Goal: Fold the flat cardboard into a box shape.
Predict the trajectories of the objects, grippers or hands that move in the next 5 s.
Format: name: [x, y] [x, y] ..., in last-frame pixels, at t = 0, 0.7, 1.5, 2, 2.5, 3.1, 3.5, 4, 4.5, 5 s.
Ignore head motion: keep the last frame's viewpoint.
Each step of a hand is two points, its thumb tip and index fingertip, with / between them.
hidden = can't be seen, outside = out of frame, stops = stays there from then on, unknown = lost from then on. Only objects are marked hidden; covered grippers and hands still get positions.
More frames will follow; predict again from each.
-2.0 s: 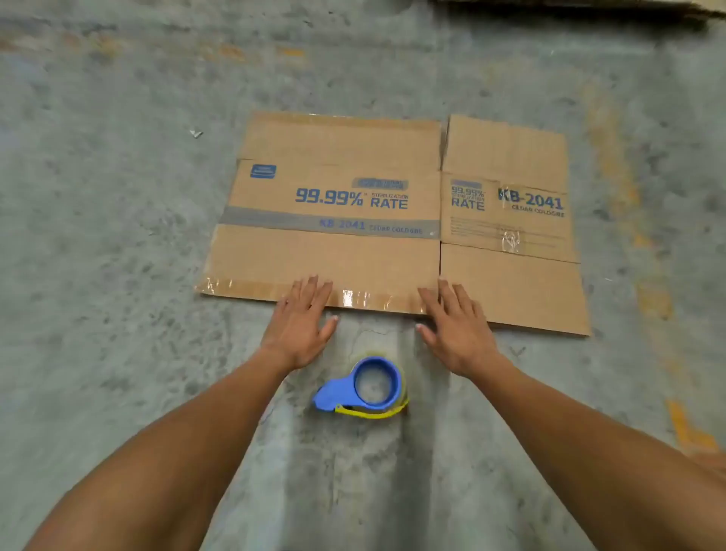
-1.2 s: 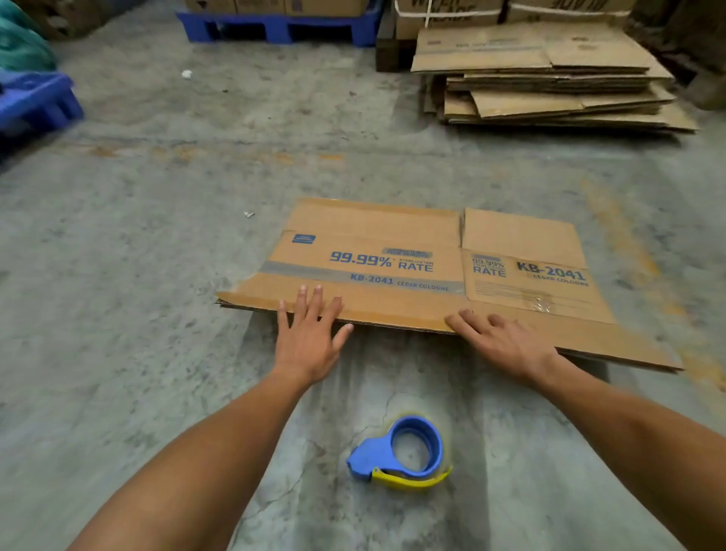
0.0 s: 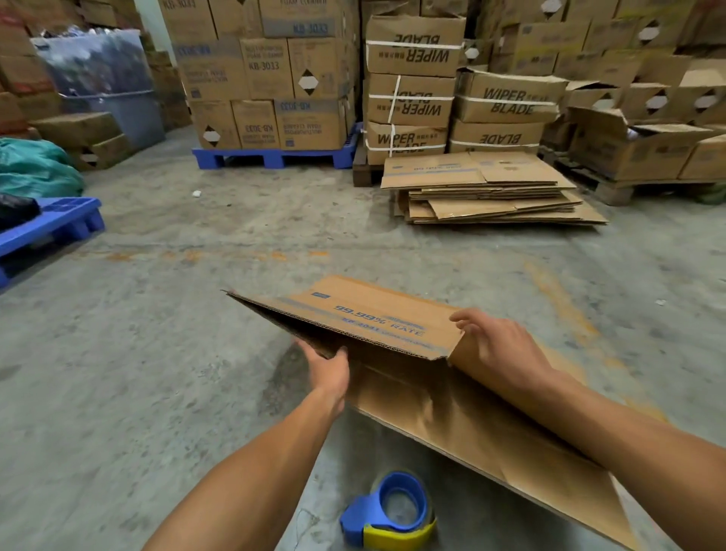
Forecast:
brown KB-2041 cardboard box: [431, 375] [427, 377] [404, 251] [377, 299] [382, 298] [380, 322] [385, 340] [383, 347] [384, 345] [387, 331]
left hand: [346, 346]/[297, 337] [315, 326]/[320, 331] [236, 236]/[241, 238] [248, 250]/[253, 250] [325, 270]/[318, 273] [345, 333]/[328, 315] [350, 341]/[331, 325] [352, 343]/[331, 330] [376, 408]/[383, 348] [358, 294]/[360, 271]
right hand: [478, 336]/[452, 319] [499, 412]/[453, 360] [518, 179]/[526, 129] [505, 221]/[516, 181] [463, 200]/[474, 210] [423, 309]/[434, 307] [436, 242]/[442, 244] [424, 300]/[440, 273] [425, 294]/[441, 273] [428, 231]/[455, 275]

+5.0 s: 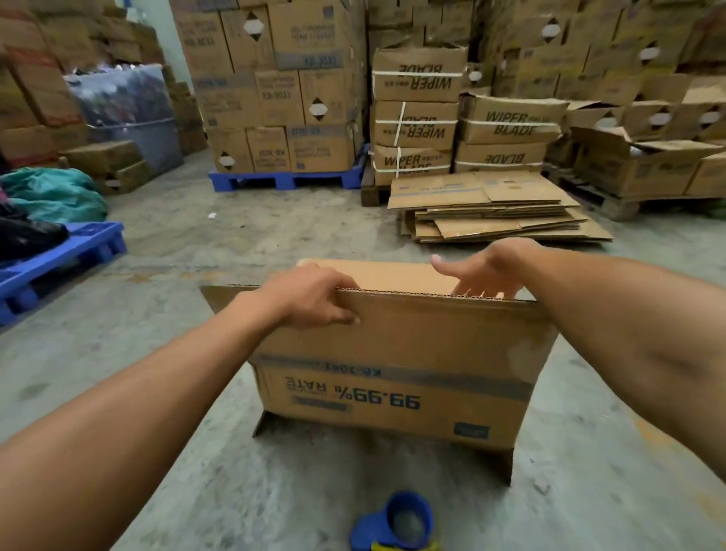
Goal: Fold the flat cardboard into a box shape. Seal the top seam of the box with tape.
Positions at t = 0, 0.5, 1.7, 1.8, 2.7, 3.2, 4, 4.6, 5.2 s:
brown KB-2041 cardboard box: [391, 352] [401, 347] [362, 390] [359, 391] [366, 394] [398, 408] [432, 455] stops
blue and yellow tape dispenser: [397, 525] [397, 525] [397, 525] [397, 525] [397, 525] [397, 525] [390, 548] [383, 550] [374, 432]
left hand: [362, 319]/[364, 297] [394, 308]/[379, 274] [342, 387]/[334, 360] [342, 388]/[334, 360] [331, 383]/[314, 355] [343, 401]/[319, 372] [323, 398]/[299, 373] [323, 400]/[299, 374] [329, 431]/[303, 393]
right hand: [428, 259]/[456, 298] [454, 256]/[468, 281] [372, 385]/[390, 355] [374, 390]/[391, 359] [399, 399]/[401, 366] [438, 414]/[436, 379] outside/[372, 522] outside/[366, 512] [360, 395]/[342, 386]

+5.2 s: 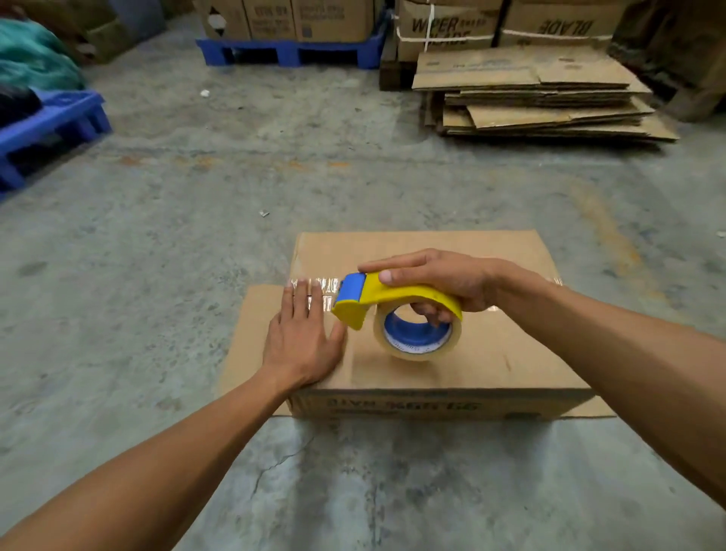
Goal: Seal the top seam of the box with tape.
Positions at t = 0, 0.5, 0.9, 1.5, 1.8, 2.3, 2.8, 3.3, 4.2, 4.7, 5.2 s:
blue and yellow tape dispenser: [406, 312] [417, 307] [404, 289] [405, 290] [460, 262] [491, 252] [498, 252] [491, 276] [436, 292] [400, 298] [400, 301]
left hand: [341, 320]/[312, 282] [361, 342]/[341, 316] [346, 320]/[336, 313] [341, 269]/[353, 286] [394, 242]/[397, 249] [444, 229]/[443, 246] [455, 235]/[454, 244] [418, 264]/[429, 264] [293, 276]/[287, 285] [268, 291]/[262, 300] [275, 303]/[270, 312]
right hand: [381, 280]/[359, 270] [397, 272]/[377, 266] [384, 264]/[368, 249] [389, 266]/[369, 247] [452, 216]/[424, 211] [494, 200]/[459, 201] [506, 199]/[465, 205] [496, 230]/[451, 224] [413, 271]/[393, 259] [369, 283]/[353, 272] [363, 289]/[350, 279]

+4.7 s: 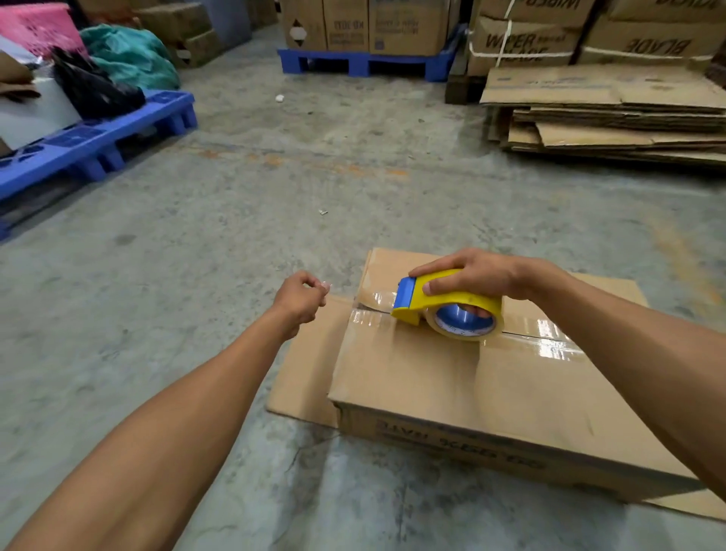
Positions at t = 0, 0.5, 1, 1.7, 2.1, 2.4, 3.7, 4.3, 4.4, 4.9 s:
blue and yellow tape dispenser: [451, 304] [450, 309] [450, 310] [449, 309] [446, 309] [453, 307] [552, 320] [574, 324] [549, 319] [483, 307]
left hand: [327, 282]/[320, 289] [331, 295]/[325, 302] [343, 306]/[337, 310] [372, 317]/[364, 287] [391, 327]/[388, 294] [390, 329]/[389, 295] [428, 338]/[424, 301] [476, 358]/[474, 314] [456, 350]/[456, 308] [419, 331]/[417, 294]
right hand: [425, 286]/[410, 273] [418, 290]/[406, 280] [418, 291]/[405, 281] [416, 293]/[404, 282] [415, 294]/[402, 284] [421, 293]/[406, 284] [523, 310]/[500, 302] [531, 310]/[513, 302] [510, 306]/[492, 298] [452, 291]/[437, 286]

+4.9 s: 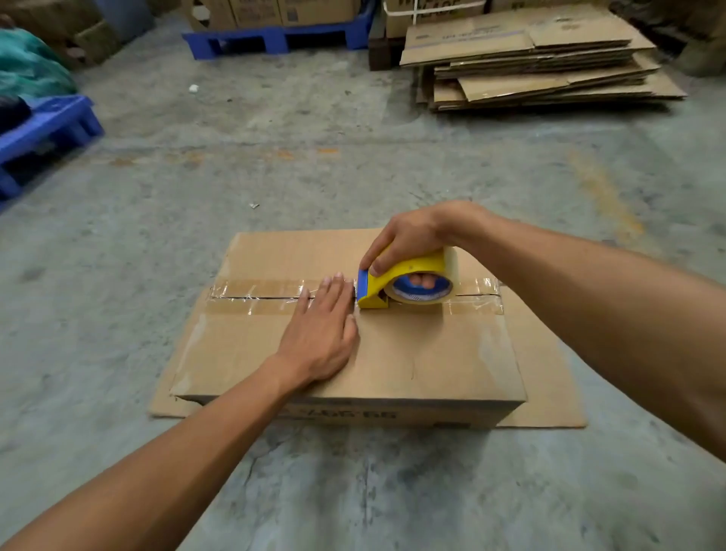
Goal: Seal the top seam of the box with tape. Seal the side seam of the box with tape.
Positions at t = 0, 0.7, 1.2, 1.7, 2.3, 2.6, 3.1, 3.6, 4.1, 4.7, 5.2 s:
blue and yellow tape dispenser: [408, 278] [509, 274] [514, 278] [589, 278] [604, 282] [606, 308] [600, 312] [595, 296] [585, 229] [569, 251] [578, 254]
left hand: [350, 315]/[346, 277] [369, 308]/[360, 272] [443, 315]/[436, 274] [437, 315]/[436, 274] [437, 313]/[437, 274] [443, 315]/[440, 276] [509, 311]/[518, 284] [527, 338]/[511, 330] [513, 270]/[523, 249] [472, 211]/[485, 277] [499, 217]/[505, 259]
right hand: [373, 268]/[361, 265] [473, 270]/[454, 265] [484, 267]/[463, 263] [554, 270]/[526, 263] [569, 275]/[542, 268] [584, 321]/[567, 314] [561, 299]/[552, 290] [563, 270]/[557, 262] [566, 197]/[552, 189] [575, 195]/[520, 196] [589, 197]/[531, 198]

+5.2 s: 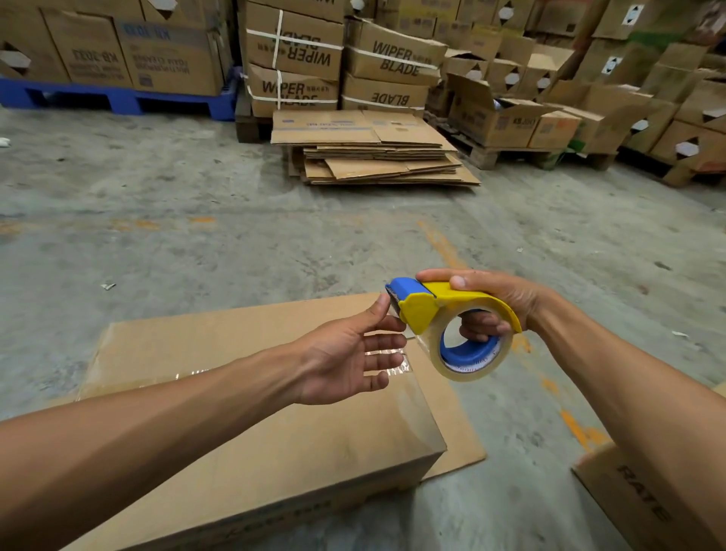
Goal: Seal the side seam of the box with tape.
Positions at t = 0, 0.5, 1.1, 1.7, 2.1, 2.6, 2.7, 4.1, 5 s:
blue and yellow tape dispenser: [456, 324] [465, 330] [475, 347] [442, 340] [420, 339] [410, 345] [411, 345] [441, 412] [467, 458]
left hand: [396, 299]/[404, 332] [402, 326]/[404, 345] [347, 290]/[334, 305] [383, 276]/[375, 280] [378, 284]/[371, 288] [356, 270]/[353, 257] [361, 275]/[370, 265] [373, 319]/[391, 303] [385, 351]/[410, 338]
right hand: [457, 284]/[414, 279] [458, 289]/[419, 287] [463, 317]/[439, 305] [424, 307]/[419, 300] [407, 297]/[404, 295] [396, 305]/[397, 301] [398, 305]/[398, 302] [430, 366]/[419, 370] [457, 405]/[443, 406]

